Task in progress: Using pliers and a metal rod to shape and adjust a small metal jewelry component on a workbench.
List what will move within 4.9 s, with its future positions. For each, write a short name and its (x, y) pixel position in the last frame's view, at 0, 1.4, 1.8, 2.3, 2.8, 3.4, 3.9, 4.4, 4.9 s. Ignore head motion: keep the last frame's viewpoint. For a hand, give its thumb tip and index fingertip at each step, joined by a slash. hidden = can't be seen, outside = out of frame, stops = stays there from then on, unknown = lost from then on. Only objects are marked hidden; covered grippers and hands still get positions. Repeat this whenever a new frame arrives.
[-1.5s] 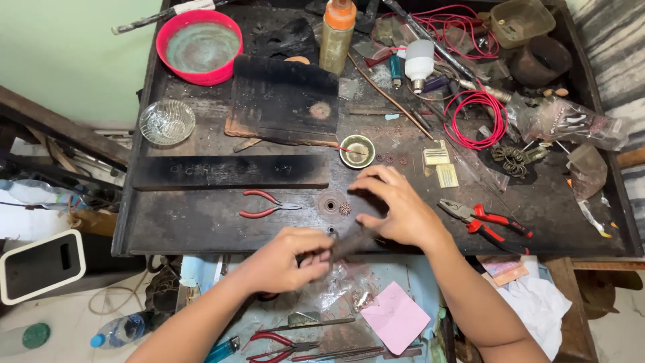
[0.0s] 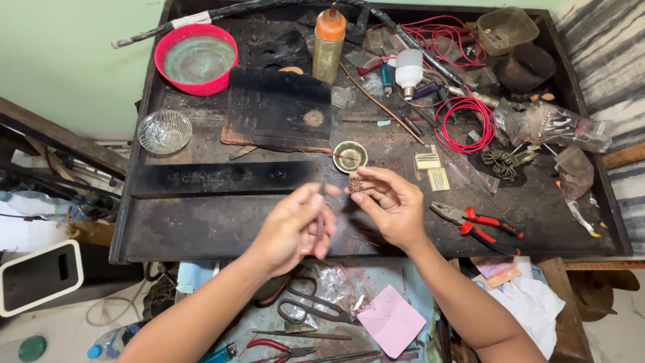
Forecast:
small red-handled needle-nose pliers: (319, 214) (317, 219) (317, 221) (319, 221) (324, 228) (324, 229) (322, 225) (318, 222) (318, 223)
small copper filigree jewelry piece: (355, 185) (344, 201) (344, 207) (344, 204) (344, 202) (341, 205) (343, 202) (345, 206) (343, 208)
left hand: (317, 198)/(335, 188) (325, 216)/(337, 222) (326, 216)/(335, 230) (327, 220)/(336, 227) (331, 227)/(342, 234) (331, 229)/(340, 240) (331, 223)/(341, 227) (327, 222)/(339, 224) (328, 220)/(333, 235)
right hand: (353, 196)/(358, 172) (345, 207)/(347, 189) (344, 214)/(349, 196) (345, 213)/(347, 195) (353, 203)/(347, 190) (352, 204)/(343, 196) (350, 208)/(351, 196) (345, 214)/(351, 198) (345, 216)/(351, 200)

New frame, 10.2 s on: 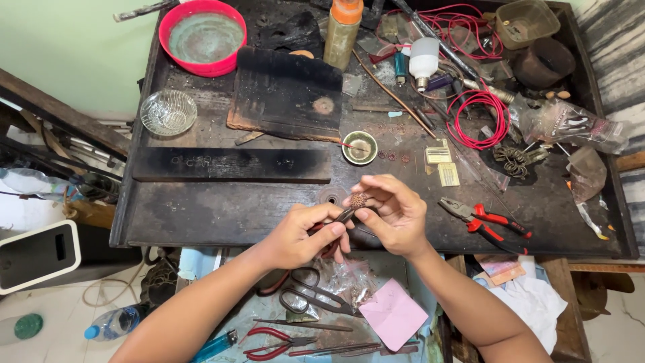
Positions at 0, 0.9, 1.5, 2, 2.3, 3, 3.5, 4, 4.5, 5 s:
left hand: (346, 225)/(353, 239) (338, 217)/(352, 225) (338, 218)/(353, 225) (342, 225)/(350, 238) (344, 228)/(347, 241) (344, 224)/(342, 243) (342, 222)/(347, 237) (338, 219)/(347, 230) stops
right hand: (357, 211)/(362, 183) (354, 209)/(364, 190) (352, 210)/(362, 192) (358, 208)/(363, 193) (357, 207)/(354, 196) (356, 207)/(353, 199) (360, 204)/(362, 179) (357, 203)/(366, 182) (354, 206)/(363, 186) (355, 207)/(364, 188)

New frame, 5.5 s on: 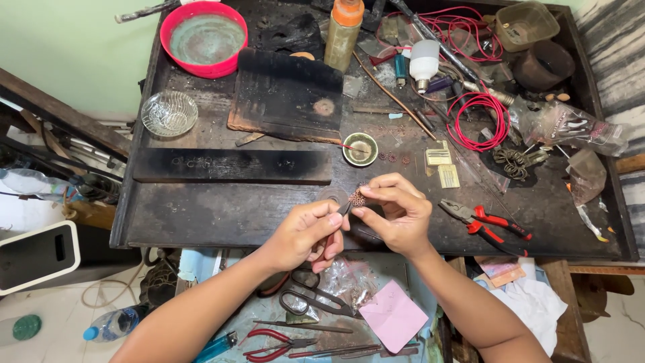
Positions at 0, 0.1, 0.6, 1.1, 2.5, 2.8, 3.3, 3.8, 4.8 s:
left hand: (336, 216)/(347, 229) (335, 216)/(349, 229) (330, 209)/(347, 216) (335, 215)/(351, 219) (339, 217)/(345, 230) (340, 214)/(340, 233) (339, 214)/(339, 234) (341, 225)/(347, 241) (342, 221)/(348, 232)

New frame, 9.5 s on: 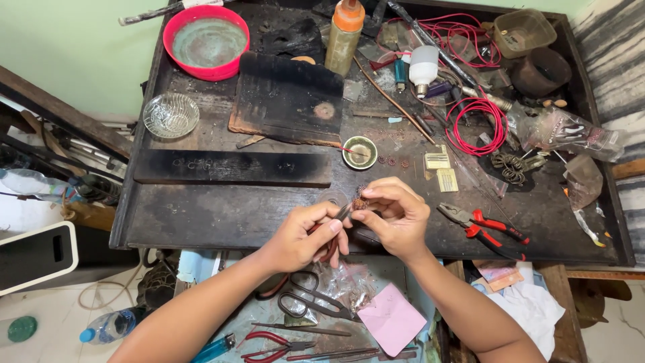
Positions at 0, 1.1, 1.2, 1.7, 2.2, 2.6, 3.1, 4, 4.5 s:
left hand: (340, 223)/(352, 231) (339, 222)/(348, 232) (338, 222)/(347, 234) (337, 219)/(337, 238) (339, 224)/(342, 239) (340, 225)/(339, 240) (336, 222)/(348, 230) stops
right hand: (357, 211)/(366, 193) (352, 220)/(366, 200) (351, 221)/(366, 202) (350, 223)/(364, 205) (357, 215)/(361, 202) (356, 211)/(353, 200) (361, 206)/(364, 191) (359, 203)/(373, 180) (355, 206)/(370, 185)

